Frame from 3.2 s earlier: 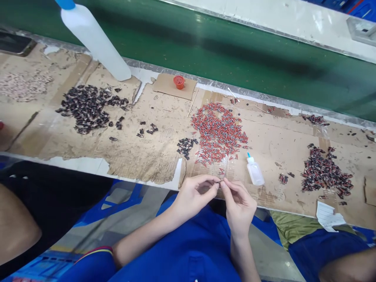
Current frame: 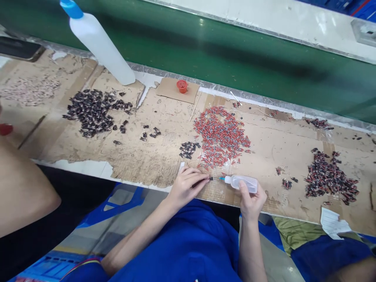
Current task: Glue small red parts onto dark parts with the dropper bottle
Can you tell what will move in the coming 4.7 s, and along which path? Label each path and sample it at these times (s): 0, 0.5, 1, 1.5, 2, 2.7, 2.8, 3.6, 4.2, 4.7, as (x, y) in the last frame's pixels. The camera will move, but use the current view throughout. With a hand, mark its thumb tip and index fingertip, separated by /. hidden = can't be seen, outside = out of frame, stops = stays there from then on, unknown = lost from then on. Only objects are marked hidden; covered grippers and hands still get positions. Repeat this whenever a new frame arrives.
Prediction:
small dropper bottle with blue tip: (242, 183) (254, 180) (249, 182) (249, 182) (249, 182) (249, 182) (249, 182) (259, 181) (244, 186) (231, 182)
small dark part: (211, 179) (211, 179) (211, 179) (213, 178) (215, 180) (221, 184) (229, 185) hidden hidden hidden
small red part: hidden hidden (225, 173) (217, 177) (217, 179) (223, 183) (230, 186) hidden hidden hidden
left hand: (208, 180)/(211, 178) (207, 181)/(211, 172) (208, 180)/(211, 179) (210, 180)/(215, 178) (212, 183)/(218, 180) (220, 186)/(218, 174) (225, 189)/(222, 175) (189, 158)/(192, 160) (207, 180)/(212, 173) (206, 177)/(210, 174)
right hand: (240, 181)/(240, 180) (248, 180)/(260, 177) (228, 175)/(225, 175) (219, 182)/(215, 176) (218, 180)/(214, 176) (223, 189)/(221, 182) (230, 192)/(229, 187) (249, 182)/(258, 177) (239, 183)/(237, 180) (227, 180)/(225, 178)

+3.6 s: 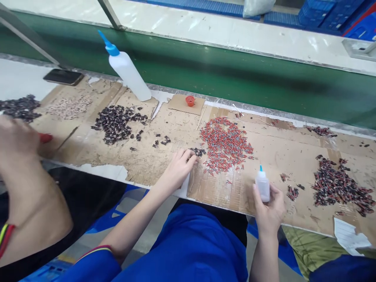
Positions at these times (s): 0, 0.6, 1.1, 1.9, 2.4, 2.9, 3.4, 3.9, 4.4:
small dropper bottle with blue tip: (263, 186) (247, 190) (235, 187) (248, 191) (262, 185) (258, 185) stops
small dark part: hidden (213, 180) (214, 180) (214, 180) (215, 181) (216, 181) (212, 178) (218, 183) (228, 186)
left hand: (194, 163)/(197, 165) (212, 184)/(216, 177) (210, 181)/(214, 179) (211, 181)/(213, 180) (212, 182)/(215, 177) (213, 182)/(215, 182) (209, 183)/(211, 179) (215, 185)/(220, 183) (224, 190)/(230, 188)
right hand: (253, 186)/(262, 182) (243, 186)/(241, 184) (230, 184)/(229, 183) (244, 186)/(243, 184) (255, 185)/(262, 180) (230, 186)/(227, 184) (228, 185)/(226, 187) (231, 184)/(228, 185) (233, 183)/(230, 188)

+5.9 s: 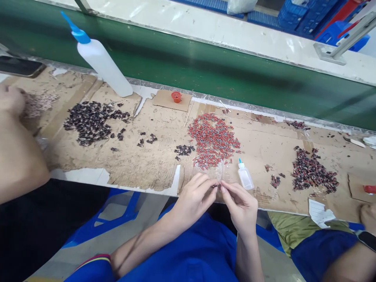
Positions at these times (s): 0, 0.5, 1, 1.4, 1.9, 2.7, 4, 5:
small dropper bottle with blue tip: (245, 176) (245, 176) (247, 175) (243, 179) (232, 177) (228, 172) (227, 185) (227, 185)
small dark part: hidden hidden (191, 166) (203, 175) (204, 177) (206, 177) (205, 176) (208, 178)
left hand: (217, 189)/(221, 187) (177, 162)/(187, 160) (184, 166)/(192, 169) (202, 175)/(201, 174) (201, 176)/(205, 172) (205, 175)/(205, 175) (203, 176)/(205, 175) (203, 180)/(209, 178)
right hand: (221, 190)/(217, 182) (252, 178)/(265, 171) (242, 177)/(248, 173) (239, 175)/(238, 174) (229, 175)/(228, 174) (225, 172)/(223, 174) (233, 170)/(230, 165) (212, 180)/(209, 178)

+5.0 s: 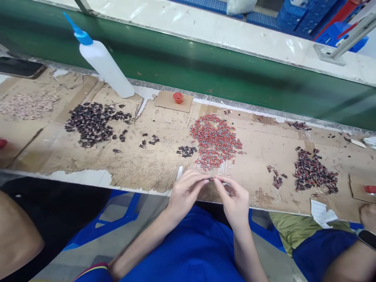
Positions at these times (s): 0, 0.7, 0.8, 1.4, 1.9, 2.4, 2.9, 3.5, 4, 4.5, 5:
small dropper bottle with blue tip: (232, 187) (232, 187) (232, 187) (232, 187) (244, 188) (240, 178) (235, 172) (235, 169) (253, 170) (234, 171) (234, 171)
small dark part: (211, 179) (215, 186) (216, 187) (240, 177) (256, 171) stops
small red part: (214, 179) (217, 185) (218, 186) (240, 177) (256, 170) stops
small dark part: hidden hidden hidden hidden (199, 161) (210, 178) stops
left hand: (207, 181)/(212, 179) (214, 186)/(217, 186) (216, 188)/(218, 187) (192, 149)/(196, 148) (199, 160)/(203, 162) (209, 178)/(210, 172) (209, 177)/(209, 174) stops
right hand: (216, 181)/(212, 179) (219, 188)/(217, 183) (219, 189)/(220, 180) (229, 192)/(236, 176) (233, 190)/(236, 181) (232, 179)/(230, 176) (229, 176)/(228, 176) (230, 176)/(227, 176) (248, 178)/(247, 173) (235, 161)/(235, 163) (240, 161)/(240, 163)

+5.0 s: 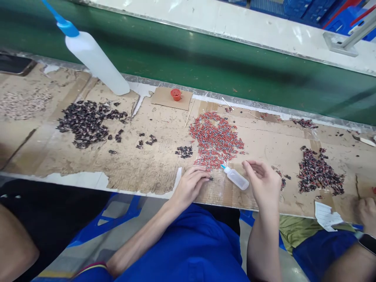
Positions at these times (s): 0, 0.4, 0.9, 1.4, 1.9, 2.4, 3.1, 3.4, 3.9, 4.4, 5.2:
small dropper bottle with blue tip: (237, 179) (237, 179) (237, 179) (237, 179) (228, 199) (244, 192) (246, 187) (236, 182) (236, 179) (235, 181) (239, 182)
small dark part: (211, 179) (215, 180) (219, 182) (225, 186) (263, 177) stops
small red part: (244, 162) (219, 179) (221, 181) (227, 185) (262, 176) stops
left hand: (207, 178)/(212, 179) (214, 183)/(220, 181) (217, 186)/(223, 186) (222, 189)/(225, 182) (181, 157)/(182, 153) (188, 155)/(190, 157) (209, 181)/(210, 178) stops
right hand: (241, 163)/(241, 165) (221, 184)/(220, 178) (222, 188)/(218, 185) (231, 190)/(228, 186) (217, 196)/(221, 187) (240, 191)/(240, 180) (240, 180)/(239, 182) (231, 179)/(230, 180) (232, 176)/(229, 178) (231, 177)/(229, 180) (248, 162)/(245, 160)

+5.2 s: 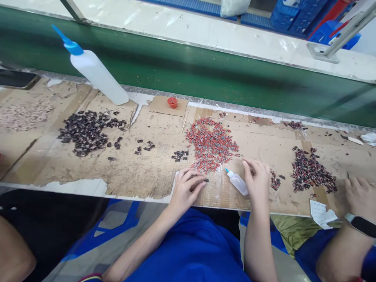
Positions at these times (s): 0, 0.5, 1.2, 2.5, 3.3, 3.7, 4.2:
small dark part: (207, 180) (206, 180) (208, 180) (213, 187) (245, 183) (260, 181) (260, 181)
small red part: hidden (238, 154) (218, 179) (215, 185) (244, 182) (259, 181) (259, 181)
small dark part: hidden hidden hidden hidden (188, 159) (208, 179) (208, 178)
left hand: (204, 182)/(207, 180) (203, 181)/(206, 181) (204, 181)/(209, 180) (212, 189)/(217, 188) (188, 160)/(191, 161) (207, 180)/(210, 178) (205, 178)/(207, 176)
right hand: (243, 163)/(240, 162) (239, 155)/(238, 157) (220, 179)/(220, 177) (217, 191)/(213, 188) (232, 186)/(236, 179) (234, 183)/(236, 180) (226, 178)/(228, 178)

